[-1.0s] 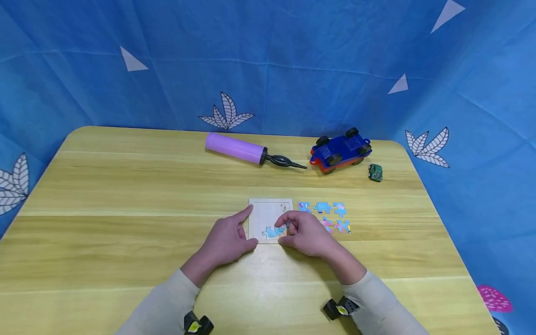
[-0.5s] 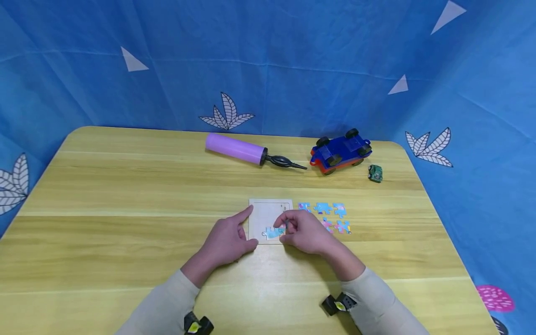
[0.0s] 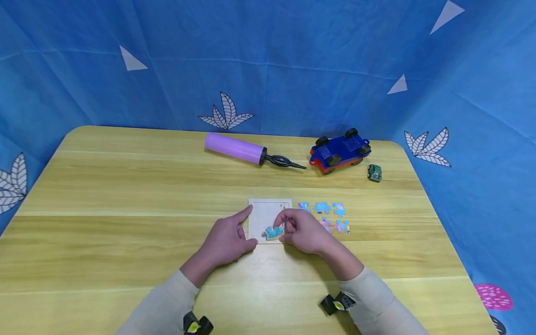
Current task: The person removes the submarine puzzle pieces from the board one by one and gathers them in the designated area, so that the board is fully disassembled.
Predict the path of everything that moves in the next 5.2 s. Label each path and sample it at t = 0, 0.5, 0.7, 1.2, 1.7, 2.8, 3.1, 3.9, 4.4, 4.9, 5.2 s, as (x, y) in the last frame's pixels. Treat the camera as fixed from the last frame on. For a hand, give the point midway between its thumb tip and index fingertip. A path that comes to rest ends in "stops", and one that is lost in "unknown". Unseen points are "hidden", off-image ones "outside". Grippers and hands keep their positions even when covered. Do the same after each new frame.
light blue puzzle piece: (273, 233) (272, 233) (271, 234) (272, 236) (288, 237) (322, 243) (326, 246) hidden hidden hidden hidden
right hand: (279, 233) (277, 234) (276, 235) (277, 236) (293, 239) (326, 245) (330, 247) (313, 236) (290, 231) (285, 227) (284, 229)

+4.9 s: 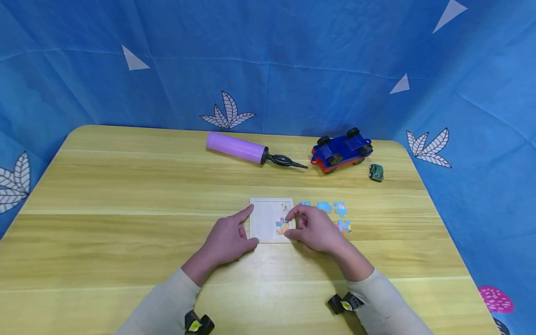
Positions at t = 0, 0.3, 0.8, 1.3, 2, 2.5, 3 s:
orange and pink corner puzzle piece: (283, 228) (284, 228) (283, 229) (283, 225) (287, 228) (307, 233) (328, 236)
right hand: (287, 226) (287, 228) (287, 228) (286, 226) (290, 228) (309, 234) (331, 238)

